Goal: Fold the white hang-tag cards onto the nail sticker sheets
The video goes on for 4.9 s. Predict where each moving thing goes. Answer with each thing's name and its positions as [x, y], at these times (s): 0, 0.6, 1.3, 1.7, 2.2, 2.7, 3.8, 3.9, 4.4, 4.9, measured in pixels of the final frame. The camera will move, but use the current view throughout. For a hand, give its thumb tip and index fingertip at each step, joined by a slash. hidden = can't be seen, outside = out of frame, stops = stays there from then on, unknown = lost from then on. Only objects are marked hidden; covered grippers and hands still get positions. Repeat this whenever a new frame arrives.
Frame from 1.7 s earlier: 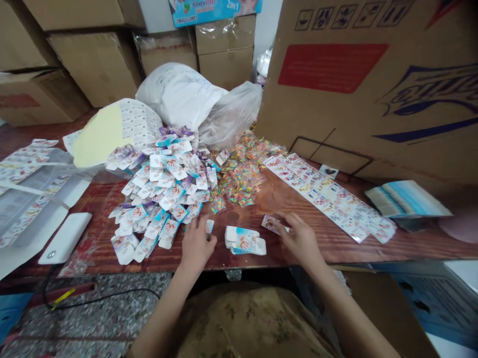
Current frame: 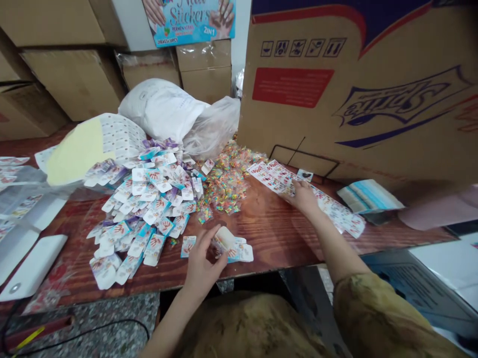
purple and white hang-tag card pack: [223, 242] [217, 220] [210, 198] [212, 218] [233, 213] [216, 227] [204, 234] [201, 236] [219, 250] [216, 259]
nail sticker strip: hidden hidden [279, 181] [278, 177] [264, 229] [236, 256] [233, 249] [231, 242] [233, 240] hidden
left hand: [223, 248]/[220, 226] [202, 209]/[213, 197] [213, 207]/[209, 196] [231, 220]/[223, 215] [259, 218]/[246, 211] [242, 226]/[231, 220] [230, 237]/[219, 228] [228, 234]/[216, 228] [224, 253]/[222, 238] [226, 262]/[222, 245]
right hand: [282, 190]/[290, 181] [271, 198]/[267, 198] [283, 197]/[291, 191] [288, 189]/[295, 186] [265, 220]/[273, 194] [248, 228]/[243, 213] [236, 240]/[230, 229] [229, 251]/[225, 229] [237, 238]/[233, 237] [226, 249]/[221, 252]

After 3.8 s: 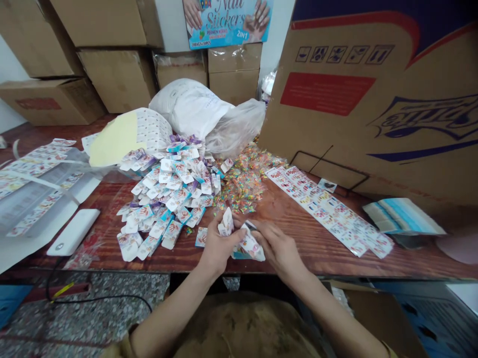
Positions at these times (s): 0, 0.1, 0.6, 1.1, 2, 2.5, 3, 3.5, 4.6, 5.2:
purple and white hang-tag card pack: [226, 223] [223, 223] [237, 241] [234, 249] [233, 239] [236, 242] [236, 244] [235, 242] [241, 253] [240, 254]
left hand: [249, 230]/[238, 221] [247, 227]/[235, 220] [238, 247]/[238, 232] [240, 255]/[237, 239] [241, 245]/[235, 229] [246, 247]/[240, 231] [249, 250]/[237, 232] [241, 244]/[238, 234] [233, 242]/[233, 232] [231, 243]/[235, 237]
right hand: [254, 234]/[248, 224] [246, 243]/[243, 223] [255, 232]/[251, 231] [244, 240]/[238, 243] [243, 231]/[241, 227] [247, 233]/[243, 227] [250, 238]/[252, 211] [250, 240]/[251, 219] [246, 241]/[245, 238] [249, 243]/[246, 238]

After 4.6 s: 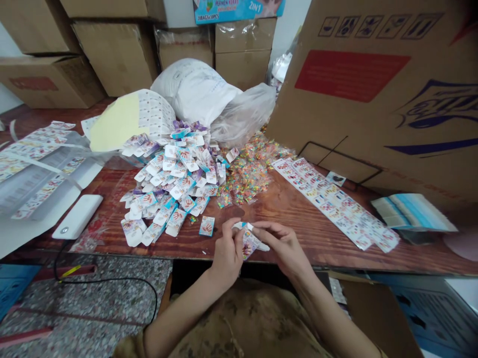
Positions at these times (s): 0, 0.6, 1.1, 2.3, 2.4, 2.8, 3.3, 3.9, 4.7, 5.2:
purple and white hang-tag card pack: [247, 242] [246, 243] [245, 248] [202, 232] [190, 230] hidden hidden hidden [196, 238] [187, 236]
blue and white hang-tag card pack: [207, 226] [207, 226] [207, 226] [207, 226] [207, 226] [207, 226] [212, 223] [222, 233] [223, 231] [219, 237]
stack of flat blue and white cards: [258, 241] [258, 241] [258, 241] [243, 238] [245, 237] [245, 236] [245, 234] [260, 232] [258, 233] [272, 230]
left hand: [239, 231]/[239, 221] [237, 232]/[241, 226] [237, 237]/[242, 233] [208, 231]/[203, 226] [199, 230]/[189, 221] [202, 229]/[194, 219] [212, 230]/[201, 215] [210, 247]/[222, 238] [229, 239]/[230, 235] [219, 247]/[226, 246]
right hand: [254, 230]/[251, 227] [257, 232]/[253, 227] [253, 237]/[252, 235] [250, 239]/[244, 227] [250, 236]/[249, 220] [248, 243]/[246, 218] [247, 244]/[243, 219] [260, 245]/[265, 214] [262, 242]/[263, 224] [239, 214]/[240, 207]

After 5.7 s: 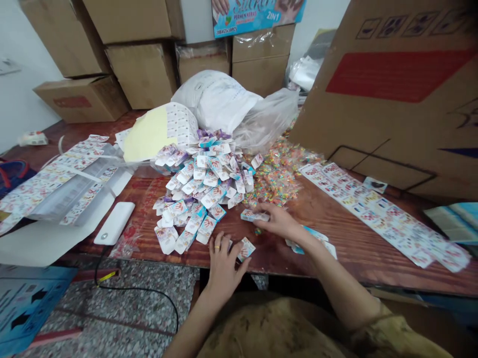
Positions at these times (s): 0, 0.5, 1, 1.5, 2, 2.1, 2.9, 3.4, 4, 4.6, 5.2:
blue and white hang-tag card pack: [254, 216] [256, 238] [253, 235] [266, 233] [286, 229] [300, 225] [300, 227] [287, 227] [270, 221] [271, 226] [283, 253]
nail sticker strip: hidden hidden hidden [341, 185] [353, 181] [359, 178] [319, 244] [306, 245] [297, 235] [293, 232] [292, 240]
left hand: [244, 256]/[243, 245] [249, 247]/[249, 227] [264, 240]/[254, 227] [279, 236]/[272, 228] [309, 225]/[302, 221] [326, 222]/[317, 220] [323, 230]/[315, 214] [312, 232]/[298, 213] [300, 230]/[279, 213] [295, 232]/[278, 216] [282, 259]/[284, 237]
right hand: [256, 221]/[253, 214] [264, 228]/[258, 232] [326, 193]/[325, 190] [351, 210]/[361, 206] [361, 197]/[377, 189] [362, 200]/[377, 193] [333, 214]/[324, 214] [320, 222]/[309, 224] [301, 238]/[287, 228] [297, 239]/[285, 233] [298, 243]/[289, 246]

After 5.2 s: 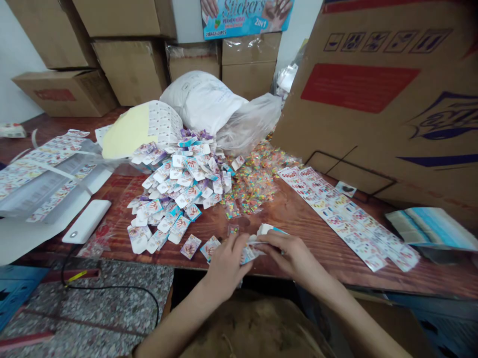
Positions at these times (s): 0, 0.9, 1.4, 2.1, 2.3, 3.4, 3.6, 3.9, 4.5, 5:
blue and white hang-tag card pack: [246, 253] [225, 235] [232, 238] [234, 238] [235, 244] [240, 255] [239, 257] [240, 256] [238, 253] [235, 251]
small clear packet of colorful candy: hidden [240, 221] [233, 229] hidden hidden hidden hidden hidden hidden hidden
left hand: [247, 259]/[250, 237] [224, 241]/[219, 226] [232, 245]/[230, 226] [232, 236]/[231, 228] [228, 235]/[233, 234] [230, 238]/[230, 232] [228, 241]/[229, 235] [229, 243]/[235, 236] [225, 249]/[223, 236] [215, 253]/[210, 241]
right hand: [258, 244]/[250, 246] [240, 222]/[240, 226] [235, 227]/[234, 229] [239, 231]/[238, 218] [237, 237]/[232, 237] [245, 249]/[240, 246] [244, 254]/[237, 246] [244, 252]/[241, 246] [239, 252]/[238, 246] [212, 206]/[206, 198]

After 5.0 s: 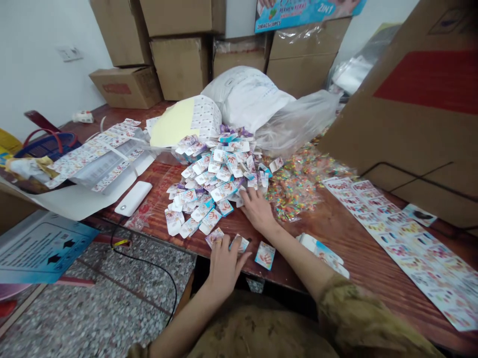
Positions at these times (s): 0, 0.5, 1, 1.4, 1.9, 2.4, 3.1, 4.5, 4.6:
blue and white hang-tag card pack: hidden [254, 211] [254, 214] [258, 218] [296, 226] [283, 215] [292, 228] [266, 229] [264, 229]
nail sticker strip: hidden hidden [369, 201] [370, 201] [383, 225] [343, 236] [326, 231] [294, 243] [291, 243]
left hand: [245, 252]/[241, 238] [260, 221]/[249, 200] [266, 221]/[256, 218] [281, 227]/[272, 226] [333, 242]/[320, 230] [317, 222]/[295, 210] [326, 241]/[303, 231] [291, 239]/[273, 231] [287, 236]/[271, 230]
right hand: [245, 204]/[240, 194] [253, 208]/[252, 196] [373, 223]/[389, 225] [374, 219]/[391, 224] [404, 220]/[416, 201] [369, 223]/[365, 211] [331, 223]/[313, 219] [291, 247]/[282, 239] [293, 245]/[285, 240]

